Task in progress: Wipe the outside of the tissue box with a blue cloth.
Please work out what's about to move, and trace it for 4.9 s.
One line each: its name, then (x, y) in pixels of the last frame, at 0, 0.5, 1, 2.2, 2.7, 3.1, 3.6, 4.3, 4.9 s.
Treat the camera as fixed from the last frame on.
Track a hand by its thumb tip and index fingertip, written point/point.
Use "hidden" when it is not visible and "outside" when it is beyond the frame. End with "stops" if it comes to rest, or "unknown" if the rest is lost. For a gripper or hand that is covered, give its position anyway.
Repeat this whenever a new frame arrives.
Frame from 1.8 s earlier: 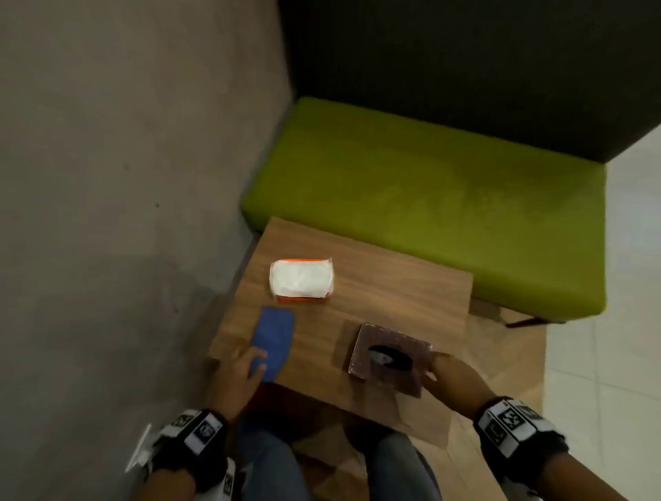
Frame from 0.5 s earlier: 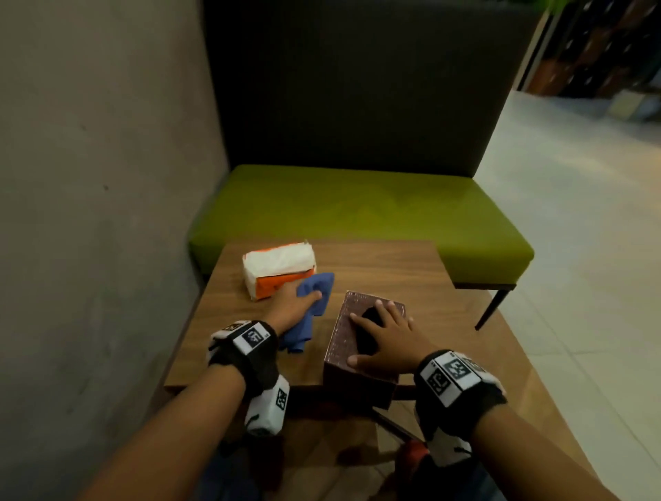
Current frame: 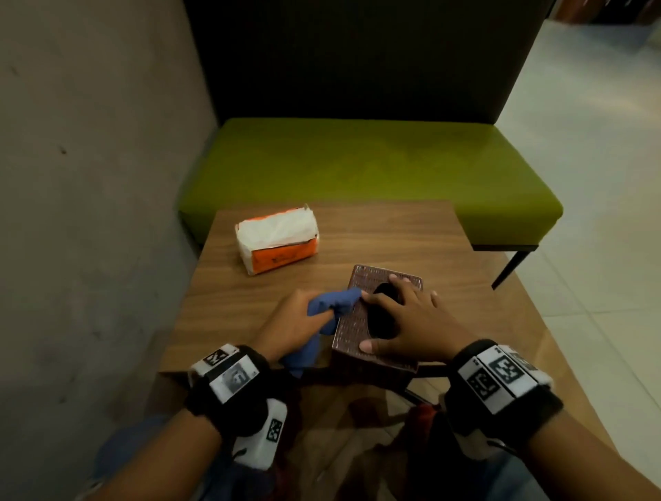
blue cloth: (322, 318) (336, 282) (291, 375) (293, 331) (303, 412) (315, 334) (315, 355) (320, 394) (304, 358)
brown woven tissue box: (377, 322) (377, 329) (376, 329) (373, 345) (371, 344) (378, 363) (369, 349) (369, 346) (367, 337)
left hand: (333, 308)/(336, 303) (337, 268)/(342, 269) (296, 349)/(301, 351) (291, 316)/(297, 304) (313, 410)/(321, 391) (315, 321)/(321, 313) (319, 354)/(320, 343) (328, 397)/(337, 369) (302, 344)/(306, 330)
right hand: (360, 344)/(361, 288) (368, 346)/(360, 293) (359, 343)/(361, 290) (357, 339)/(359, 297) (362, 340)/(360, 296) (382, 360)/(353, 306) (355, 353)/(355, 297) (353, 347)/(361, 292) (364, 350)/(353, 309)

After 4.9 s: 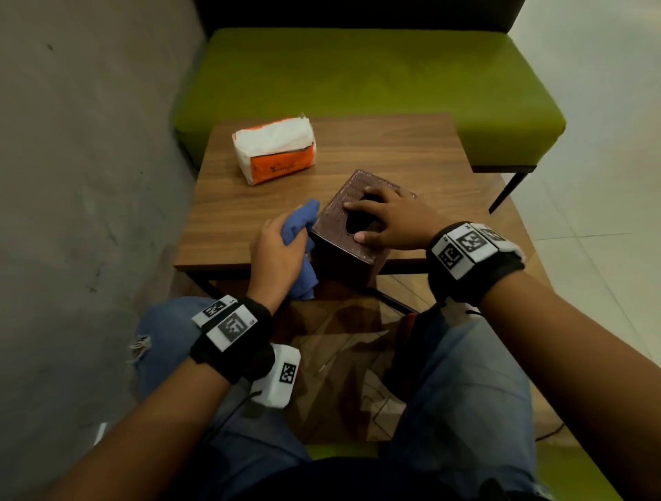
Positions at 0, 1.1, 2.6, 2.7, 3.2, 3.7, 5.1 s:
blue cloth: (302, 240) (312, 279) (309, 221) (311, 224) (334, 218) (319, 232) (312, 230)
left hand: (300, 227)/(303, 216) (316, 273)/(323, 253) (298, 249)/(312, 214) (302, 255)/(314, 219) (333, 244)/(340, 211) (311, 255)/(322, 226) (318, 256)/(321, 225)
right hand: (356, 235)/(347, 202) (352, 230)/(364, 194) (352, 256)/(364, 199) (354, 256)/(366, 198) (356, 262)/(361, 197) (353, 264)/(359, 200) (366, 230)/(385, 194)

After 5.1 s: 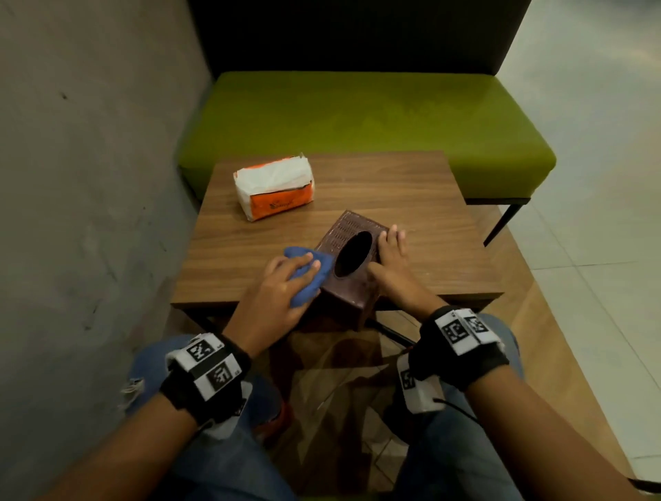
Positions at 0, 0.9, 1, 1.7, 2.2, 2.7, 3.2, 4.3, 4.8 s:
blue cloth: (309, 272) (342, 290) (335, 298) (331, 271) (339, 262) (334, 278) (325, 278) (298, 291) (356, 250)
brown woven tissue box: (352, 263) (353, 273) (351, 274) (365, 267) (362, 267) (359, 270) (361, 280) (367, 273) (363, 273)
left hand: (315, 298)/(318, 266) (337, 313)/(354, 282) (330, 325)/(351, 295) (332, 294)/(338, 262) (337, 285)/(348, 258) (329, 302)/(344, 266) (320, 303)/(334, 268) (295, 262)/(300, 270) (349, 282)/(362, 237)
right hand: (363, 270)/(382, 233) (365, 253)/(360, 223) (363, 254)/(358, 225) (348, 291)/(393, 226) (352, 294)/(373, 224) (365, 301)/(372, 226) (376, 242)/(377, 220) (338, 344)/(344, 271) (380, 249)/(367, 230)

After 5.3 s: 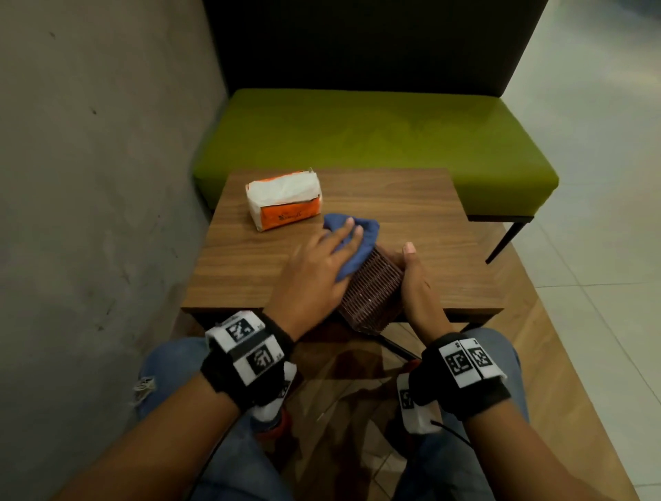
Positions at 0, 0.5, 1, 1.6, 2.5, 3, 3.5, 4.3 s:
blue cloth: (352, 242) (338, 270) (329, 266) (326, 287) (362, 249) (298, 303) (281, 286) (324, 230)
brown woven tissue box: (365, 281) (363, 278) (351, 280) (341, 298) (330, 267) (350, 269) (345, 260) (352, 279)
left hand: (350, 273)/(362, 233) (332, 304)/(347, 260) (351, 286)/(336, 243) (327, 339)/(344, 283) (363, 276)/(368, 236) (298, 250)/(315, 258) (293, 253)/(284, 243) (352, 245)/(332, 198)
right hand: (407, 244)/(368, 250) (408, 245)/(369, 248) (372, 289)/(389, 258) (359, 336)/(356, 244) (338, 289)/(368, 245) (342, 312)/(395, 244) (352, 312)/(399, 247) (339, 319)/(388, 254)

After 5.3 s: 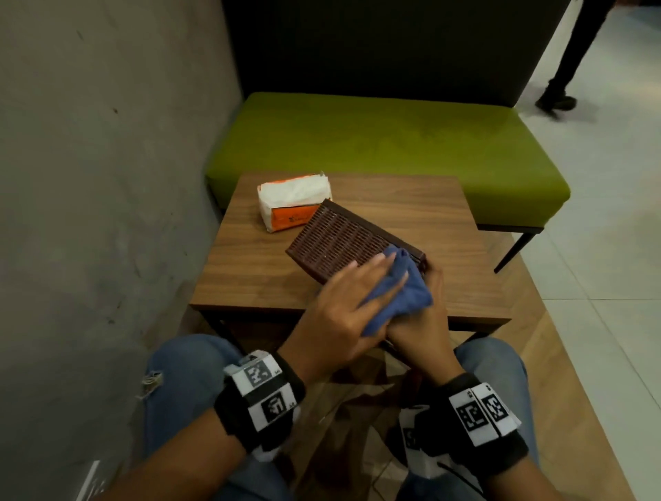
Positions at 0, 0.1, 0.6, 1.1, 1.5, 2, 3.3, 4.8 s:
blue cloth: (398, 287) (347, 255) (314, 234) (321, 227) (300, 256) (287, 292) (396, 244) (404, 265)
brown woven tissue box: (354, 256) (359, 263) (368, 264) (367, 262) (361, 269) (359, 276) (358, 260) (355, 266)
left hand: (384, 306)/(394, 270) (344, 273)/(345, 238) (322, 230)/(318, 205) (333, 217)/(322, 185) (314, 241)/(304, 230) (323, 272)/(327, 264) (395, 263)/(400, 225) (410, 288)/(406, 236)
right hand: (364, 311)/(398, 264) (361, 320)/(409, 259) (364, 316)/(416, 254) (363, 310)/(408, 246) (368, 318)/(409, 249) (372, 330)/(417, 248) (353, 298)/(391, 245) (368, 303)/(391, 259)

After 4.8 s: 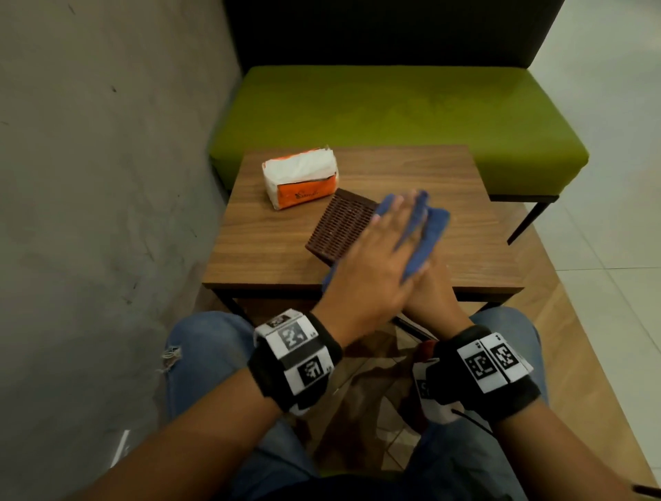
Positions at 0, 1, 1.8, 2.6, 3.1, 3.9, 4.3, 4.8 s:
blue cloth: (413, 232) (305, 256) (358, 208) (360, 241) (298, 250) (303, 256) (301, 290) hidden
brown woven tissue box: (364, 238) (369, 243) (368, 244) (376, 247) (376, 254) (369, 255) (366, 250) (398, 212)
left hand: (420, 255)/(415, 203) (329, 226)/(316, 222) (375, 203)/(351, 164) (368, 252)/(355, 208) (312, 193)/(332, 207) (312, 203)/(327, 219) (311, 225)/(328, 235) unknown
right hand: (377, 274)/(400, 229) (374, 295)/(415, 224) (365, 287)/(415, 216) (382, 297)/(427, 224) (386, 301)/(434, 221) (368, 303)/(413, 233) (401, 283)/(420, 209) (391, 235)/(381, 234)

